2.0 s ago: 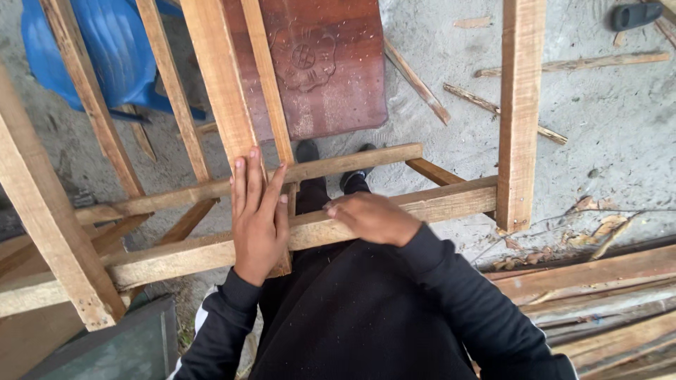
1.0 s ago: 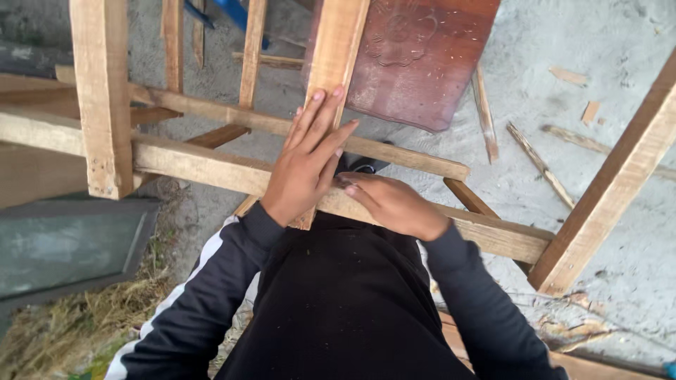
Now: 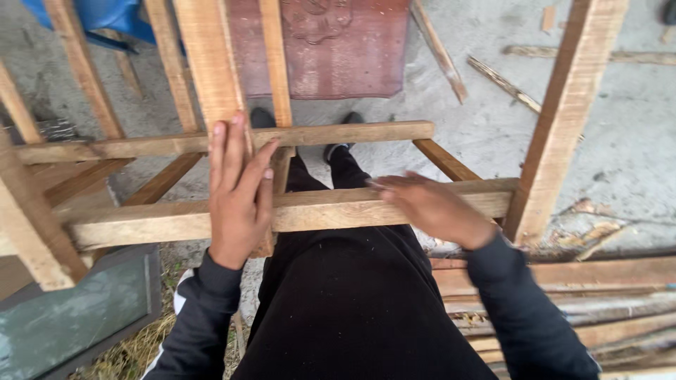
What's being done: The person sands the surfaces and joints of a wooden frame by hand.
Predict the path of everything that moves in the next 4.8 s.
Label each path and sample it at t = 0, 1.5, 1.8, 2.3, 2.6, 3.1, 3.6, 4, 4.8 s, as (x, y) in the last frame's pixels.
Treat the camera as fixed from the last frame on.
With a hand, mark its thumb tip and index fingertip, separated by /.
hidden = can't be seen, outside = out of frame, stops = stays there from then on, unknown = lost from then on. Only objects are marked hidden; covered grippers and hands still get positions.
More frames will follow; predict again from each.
small folded piece of sandpaper: (375, 185) (316, 192) (289, 196) (307, 190) (340, 193) (292, 192) hidden hidden (125, 205)
left hand: (265, 169)/(275, 142) (201, 186)/(204, 200) (231, 197)/(209, 152) (263, 193)/(241, 151) (186, 200)/(191, 183) (162, 218)/(175, 201) (43, 197)/(51, 181) (41, 186)/(49, 167) (38, 197)/(48, 188)
right hand: (379, 196)/(366, 182) (311, 199)/(305, 192) (292, 204)/(289, 191) (309, 201)/(311, 202) (338, 194)/(340, 189) (292, 200)/(304, 198) (171, 204)/(171, 179) (160, 202)/(183, 186) (113, 216)/(143, 213)

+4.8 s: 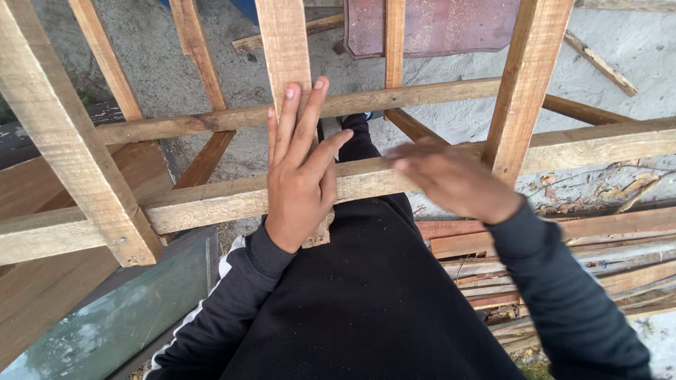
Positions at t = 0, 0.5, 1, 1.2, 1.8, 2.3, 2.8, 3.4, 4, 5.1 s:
small folded piece of sandpaper: (389, 158) (368, 161) (398, 154) (340, 169) (374, 161) (436, 148) (408, 147) (371, 160) (357, 163) (228, 189)
left hand: (327, 152)/(350, 140) (327, 152)/(350, 140) (327, 152)/(350, 142) (330, 149)/(350, 140) (327, 150)/(351, 139) (328, 150)/(352, 141) (330, 147)/(353, 141) (330, 144)/(352, 144) (331, 153)/(352, 136) (104, 165)/(72, 123)
right hand: (399, 167)/(390, 168) (384, 169)/(375, 167) (385, 161)/(379, 162) (354, 174)/(347, 175) (366, 173)/(343, 170) (446, 162)/(457, 155) (412, 149)/(418, 158) (387, 156)/(373, 155) (368, 172)/(364, 172) (224, 204)/(223, 158)

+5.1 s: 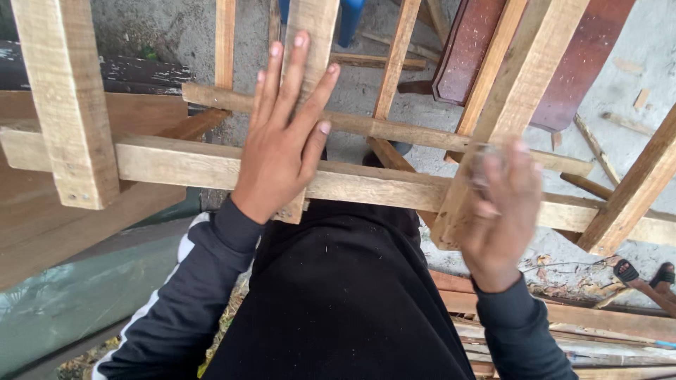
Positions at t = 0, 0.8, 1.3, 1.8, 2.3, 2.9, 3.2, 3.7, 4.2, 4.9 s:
small folded piece of sandpaper: (481, 174) (384, 179) (391, 177) (321, 165) (373, 169) (385, 175) (321, 161) (194, 154) (191, 150) (154, 139)
left hand: (323, 122)/(335, 76) (322, 126)/(330, 78) (319, 122)/(327, 73) (283, 121)/(289, 65) (268, 141)/(262, 130) (220, 121)/(223, 118) (150, 138)/(162, 126) (82, 90)/(92, 38) (70, 79)/(79, 32) (60, 77)/(79, 40)
right hand: (479, 185)/(479, 147) (382, 191)/(390, 183) (384, 197)/(390, 180) (321, 175)/(329, 174) (357, 172)/(370, 171) (381, 178)/(412, 189) (314, 166)/(322, 190) (181, 158)/(206, 141) (172, 161)/(202, 151) (150, 147)/(166, 133)

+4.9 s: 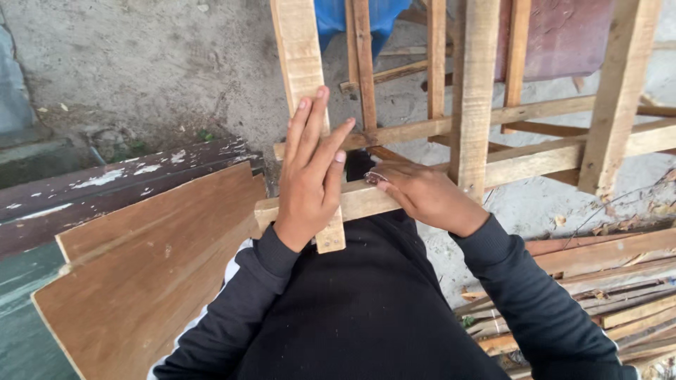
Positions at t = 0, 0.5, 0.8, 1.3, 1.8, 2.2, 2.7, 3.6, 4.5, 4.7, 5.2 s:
small folded piece of sandpaper: (375, 178) (421, 170) (520, 153) (490, 158) (529, 144) (492, 147) hidden hidden hidden hidden (548, 142)
left hand: (341, 151)/(352, 120) (344, 151)/(355, 121) (450, 171)/(461, 146) (496, 124)/(510, 85) (491, 124)/(512, 85) (492, 124)/(511, 87) (499, 121)/(509, 86) (494, 138)/(510, 101) (481, 140)/(498, 108) (481, 141)/(498, 107) (484, 140)/(504, 105)
right hand: (383, 184)/(375, 172) (434, 185)/(453, 187) (543, 161)/(516, 154) (505, 169)/(497, 171) (530, 145)/(539, 154) (500, 148)/(500, 162) (538, 138)/(550, 153) (554, 149)/(557, 159) (561, 142)/(566, 150) (557, 134)/(568, 140) (566, 145)/(574, 150)

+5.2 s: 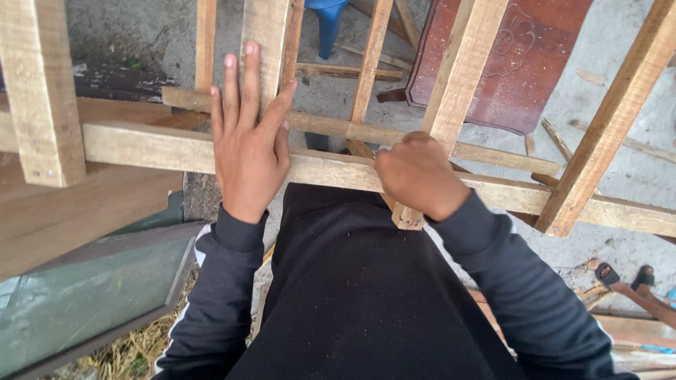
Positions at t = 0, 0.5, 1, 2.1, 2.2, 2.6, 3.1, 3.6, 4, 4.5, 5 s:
small folded piece of sandpaper: (376, 156) (405, 158) (456, 172) (483, 166) (459, 165) (496, 165) (500, 175) (503, 183) (518, 176) (478, 170) (475, 174)
left hand: (277, 120)/(295, 83) (345, 141)/(354, 116) (465, 156)/(474, 113) (467, 145)/(484, 101) (469, 146)/(486, 104) (463, 148)/(485, 109) (502, 174)/(511, 145) (510, 174)/(495, 179) (526, 188)/(519, 184) (516, 162)/(502, 165) (511, 164)/(496, 166)
right hand: (390, 165)/(400, 174) (424, 206)/(404, 176) (467, 187)/(458, 177) (491, 178)/(467, 165) (472, 177)/(452, 164) (497, 173)/(476, 168) (526, 189)/(540, 193) (509, 192)/(509, 190) (512, 194)/(501, 184) (485, 184)/(471, 181) (483, 183)/(467, 175)

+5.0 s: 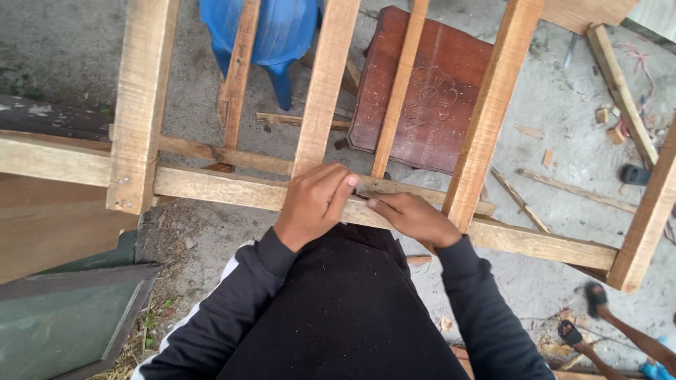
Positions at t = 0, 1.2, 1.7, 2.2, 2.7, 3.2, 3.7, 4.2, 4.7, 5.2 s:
small folded piece of sandpaper: (364, 196) (351, 189) (393, 206) (407, 199) (408, 196) (409, 203) (480, 215) (492, 218) (555, 221) (534, 230)
left hand: (351, 173)/(349, 178) (374, 168)/(373, 176) (400, 182)/(388, 185) (401, 184)/(387, 193) (402, 185)/(387, 195) (396, 194)/(382, 199) (484, 225)/(486, 206) (481, 215)/(503, 191) (559, 208)/(547, 188) (566, 225)/(566, 210)
right hand: (368, 203)/(362, 198) (348, 200)/(349, 208) (393, 213)/(397, 217) (402, 215)/(406, 213) (405, 212)/(409, 216) (408, 217)/(407, 213) (488, 221)/(484, 212) (498, 224)/(492, 223) (570, 234)/(553, 229) (546, 240)/(543, 249)

